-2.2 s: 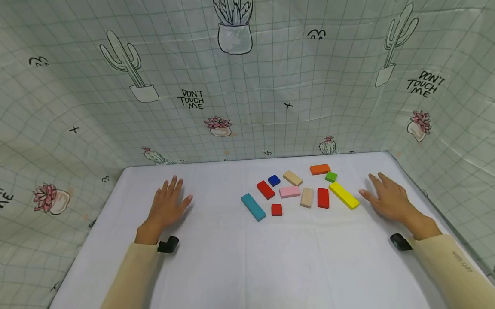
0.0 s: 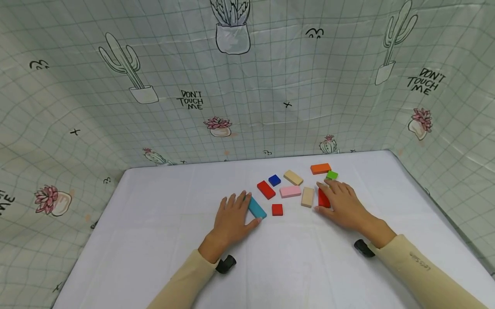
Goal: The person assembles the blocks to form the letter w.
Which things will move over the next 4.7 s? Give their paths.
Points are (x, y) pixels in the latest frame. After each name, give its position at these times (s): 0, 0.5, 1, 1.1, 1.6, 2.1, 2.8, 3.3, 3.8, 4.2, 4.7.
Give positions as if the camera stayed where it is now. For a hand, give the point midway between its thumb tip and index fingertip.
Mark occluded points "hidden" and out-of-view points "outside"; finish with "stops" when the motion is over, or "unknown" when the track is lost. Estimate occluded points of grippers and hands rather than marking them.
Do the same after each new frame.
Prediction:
long teal block: (256, 207) (256, 207) (255, 206) (255, 207) (255, 207) (245, 207) (214, 207) (196, 211) (193, 215) stops
left hand: (257, 206) (258, 209) (259, 208) (259, 208) (259, 209) (250, 208) (219, 207) (201, 211) stops

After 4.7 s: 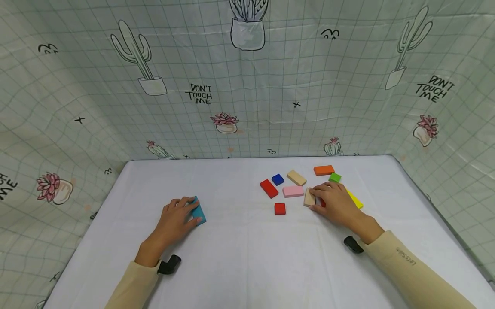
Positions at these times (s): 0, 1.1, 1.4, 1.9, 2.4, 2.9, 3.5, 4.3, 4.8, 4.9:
plain wooden block: (309, 197) (283, 188) (270, 187) (250, 190) (233, 190) (223, 190) (216, 188) (211, 185) (204, 188) (203, 188)
right hand: (311, 198) (284, 189) (271, 189) (252, 190) (236, 190) (225, 189) (219, 187) (214, 185) (207, 186) (206, 187)

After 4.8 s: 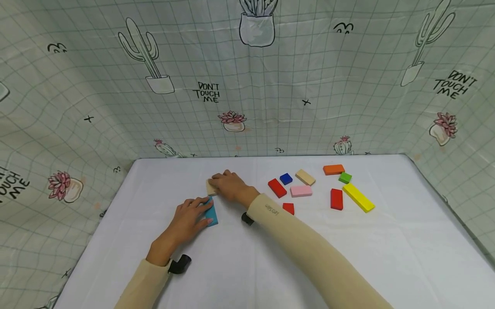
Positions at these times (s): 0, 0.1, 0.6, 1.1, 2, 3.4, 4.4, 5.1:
right hand: (214, 185) (213, 186) (209, 187) (207, 188) (235, 190) (290, 213) (291, 211) (282, 210)

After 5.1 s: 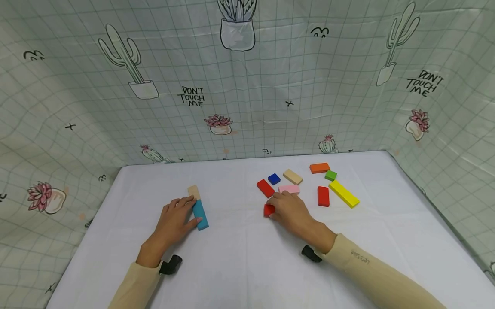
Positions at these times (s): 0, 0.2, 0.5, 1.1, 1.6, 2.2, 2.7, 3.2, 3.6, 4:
small red square block: (269, 210) (261, 213) (248, 217) (224, 227) (215, 230) stops
right hand: (271, 210) (264, 213) (251, 217) (227, 225) (218, 228) (217, 228) (217, 224) (249, 200) (265, 189) (268, 187)

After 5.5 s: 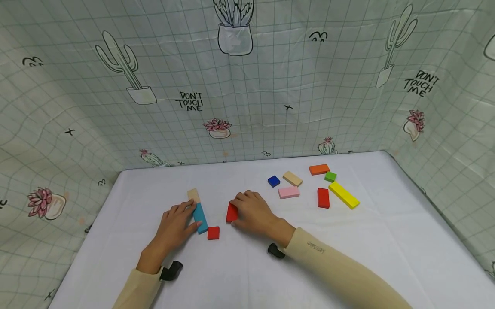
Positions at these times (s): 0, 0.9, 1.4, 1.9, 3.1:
pink block: (289, 192) (289, 192) (289, 192) (289, 192) (274, 200)
right hand: (234, 212) (229, 215) (265, 199) (286, 194) (276, 198)

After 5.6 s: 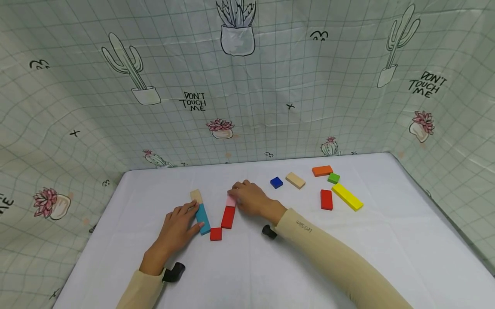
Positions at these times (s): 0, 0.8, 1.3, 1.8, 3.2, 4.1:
small dark blue block: (276, 182) (276, 182) (276, 182) (275, 183) (256, 189) (244, 189)
right hand: (235, 198) (254, 190) (272, 184) (276, 183) (257, 188) (246, 188)

